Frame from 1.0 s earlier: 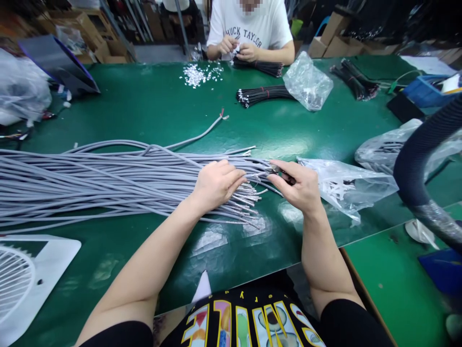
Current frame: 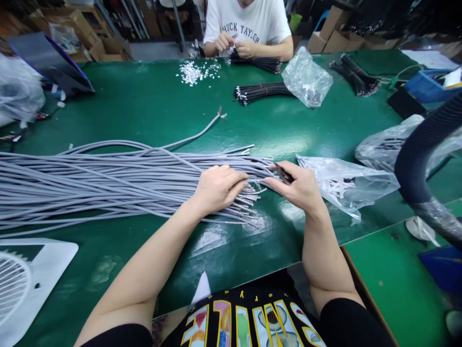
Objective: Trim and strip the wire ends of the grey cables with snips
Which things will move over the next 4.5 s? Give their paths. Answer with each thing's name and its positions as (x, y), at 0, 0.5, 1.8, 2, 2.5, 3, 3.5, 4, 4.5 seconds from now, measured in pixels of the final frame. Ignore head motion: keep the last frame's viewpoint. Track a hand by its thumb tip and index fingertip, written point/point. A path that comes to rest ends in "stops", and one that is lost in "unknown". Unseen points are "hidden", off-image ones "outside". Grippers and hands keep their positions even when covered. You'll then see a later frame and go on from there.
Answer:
black thread snips: (283, 173) (272, 182) (268, 190) (268, 190) (267, 188) (266, 188) (268, 184) (269, 185) (272, 176)
single grey cable: (242, 179) (242, 182) (235, 187) (236, 187) (235, 185) (233, 183) (236, 182) (236, 180) (234, 172)
left hand: (247, 183)/(246, 180) (247, 185)/(245, 185) (242, 190)/(240, 191) (242, 190)/(240, 192) (242, 189)/(241, 191) (239, 187)/(245, 186) (240, 184)/(244, 185) (240, 183)/(247, 182) (239, 173)/(238, 169)
right hand: (265, 180)/(266, 170) (258, 185)/(261, 189) (258, 193)/(254, 183) (257, 193)/(253, 184) (257, 192)/(252, 183) (255, 191)/(251, 185) (256, 187)/(251, 181) (256, 188)/(252, 182) (261, 178)/(263, 180)

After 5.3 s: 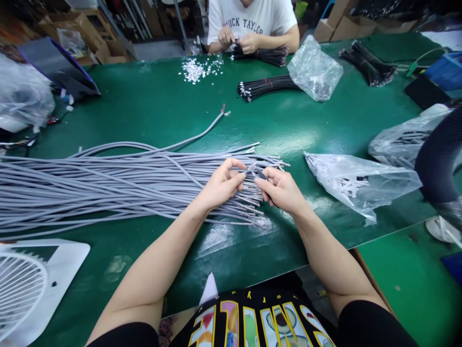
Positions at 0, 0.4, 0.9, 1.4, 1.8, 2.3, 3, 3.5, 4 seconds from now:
black thread snips: (261, 174) (261, 177) (261, 178) (268, 172) (267, 173) (268, 172) (272, 173) (264, 177) (265, 173)
single grey cable: (241, 173) (243, 173) (242, 173) (246, 177) (247, 180) (248, 180) (245, 175) stops
left hand: (250, 174)/(245, 169) (251, 176)/(246, 170) (249, 173)/(246, 165) (253, 179)/(251, 172) (257, 182)/(250, 180) (255, 181)/(246, 176) (253, 177)/(247, 177) (255, 175)/(248, 173) (257, 178)/(249, 175)
right hand: (253, 179)/(261, 185) (254, 180)/(261, 186) (257, 180)/(265, 185) (253, 178)/(255, 177) (256, 180)/(256, 182) (256, 182)/(256, 183) (261, 175)/(261, 171) (257, 180)/(259, 191) (256, 177)/(259, 187)

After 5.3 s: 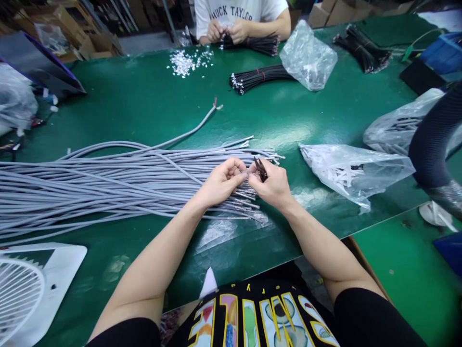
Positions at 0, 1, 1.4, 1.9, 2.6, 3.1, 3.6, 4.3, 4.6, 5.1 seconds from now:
black thread snips: (261, 170) (263, 163) (279, 169) (259, 173) (258, 172) (256, 174) (284, 168) (263, 169) (269, 167) (267, 169)
single grey cable: (240, 173) (240, 174) (239, 171) (239, 175) (239, 175) (238, 174) (236, 176) (239, 186) (240, 172) (238, 175)
left hand: (251, 175)/(245, 172) (249, 175)/(241, 180) (247, 171)/(242, 178) (251, 177)/(245, 181) (250, 179)/(244, 183) (247, 175)/(240, 181) (245, 179)/(241, 184) (246, 190)/(242, 192) (243, 173)/(242, 169) (244, 177)/(245, 152)
right hand: (252, 175)/(251, 176) (249, 170)/(250, 173) (260, 167)/(256, 166) (251, 173)/(247, 175) (251, 177)/(247, 174) (252, 176)/(249, 180) (261, 171)/(258, 164) (244, 181)/(250, 185) (249, 176)/(256, 182) (242, 175)/(240, 171)

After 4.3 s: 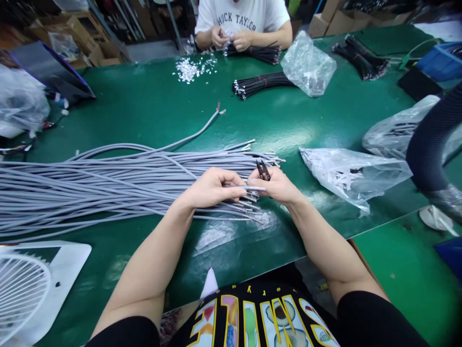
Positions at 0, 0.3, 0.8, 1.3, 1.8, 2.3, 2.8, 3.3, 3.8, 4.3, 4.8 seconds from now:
black thread snips: (263, 171) (270, 169) (267, 171) (266, 165) (268, 164) (263, 174) (251, 173) (244, 170) (268, 170) (269, 164) (257, 172)
single grey cable: (240, 187) (242, 174) (240, 177) (240, 175) (223, 157) (233, 165) (235, 170) (234, 171) (228, 161) (235, 168) (233, 170)
left hand: (247, 192)/(243, 193) (245, 174)/(244, 171) (246, 178)/(247, 155) (244, 176)/(248, 160) (228, 156)/(232, 154) (238, 164)/(241, 159) (243, 170)/(247, 161) (246, 172)/(247, 168) (236, 162)/(242, 158) (244, 167)/(244, 173) (242, 162)/(238, 176)
right hand: (245, 183)/(251, 187) (250, 177)/(257, 184) (243, 177)/(242, 173) (245, 176)/(245, 177) (261, 168)/(257, 161) (250, 174)/(247, 165) (245, 174)/(243, 175) (241, 172)/(239, 169) (257, 174)/(255, 172) (265, 167)/(256, 168) (252, 176)/(253, 186)

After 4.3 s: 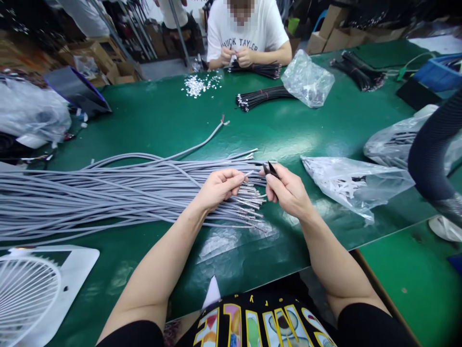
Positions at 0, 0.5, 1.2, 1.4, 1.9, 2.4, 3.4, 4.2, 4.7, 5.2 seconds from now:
black thread snips: (271, 173) (259, 180) (267, 172) (276, 170) (260, 179) (286, 167) (268, 176) (269, 185) (270, 179) (268, 177)
single grey cable: (239, 176) (236, 178) (239, 181) (240, 180) (238, 176) (244, 189) (243, 182) (247, 194) (242, 176) (246, 189)
left hand: (247, 175)/(247, 181) (245, 171)/(241, 184) (250, 177)/(245, 191) (250, 175)/(245, 189) (247, 172)/(242, 186) (255, 184)/(249, 197) (253, 185)/(249, 185) (257, 197)/(249, 203) (251, 179)/(248, 177) (256, 192)/(252, 195)
right hand: (267, 175)/(259, 176) (255, 184)/(255, 193) (266, 173)/(262, 180) (272, 170)/(268, 177) (256, 184)/(259, 194) (276, 165)/(271, 172) (252, 186)/(260, 190) (256, 186)/(256, 193) (254, 179)/(252, 183) (254, 174)/(255, 183)

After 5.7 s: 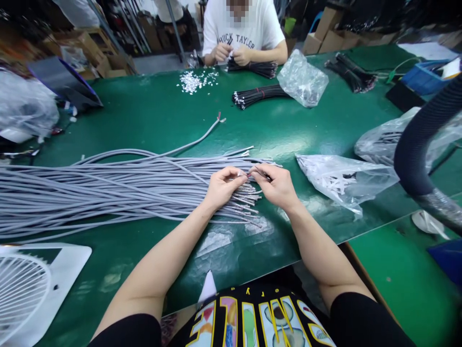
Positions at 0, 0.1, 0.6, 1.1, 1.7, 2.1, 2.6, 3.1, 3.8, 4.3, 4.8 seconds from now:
black thread snips: (263, 174) (262, 172) (258, 179) (254, 179) (262, 178) (255, 181) (368, 186) (267, 158) (259, 165) (259, 162) (258, 166)
single grey cable: (240, 176) (241, 175) (237, 173) (236, 173) (235, 176) (241, 177) (247, 187) (230, 173) (233, 173) (233, 170) (233, 177)
left hand: (249, 178)/(245, 178) (248, 177)/(244, 177) (243, 172)/(239, 174) (243, 173)/(240, 176) (243, 172)/(239, 175) (247, 181)/(246, 181) (255, 193)/(252, 186) (239, 174)/(235, 177) (241, 176)/(233, 175) (241, 172)/(233, 170) (243, 179)/(233, 179)
right hand: (251, 173)/(248, 175) (252, 172)/(251, 175) (251, 181)/(251, 175) (251, 181)/(251, 176) (252, 179)/(252, 176) (248, 179)/(251, 187) (367, 192)/(364, 181) (249, 163)/(247, 167) (240, 168)/(236, 172) (242, 165)/(239, 168) (240, 169)/(239, 174)

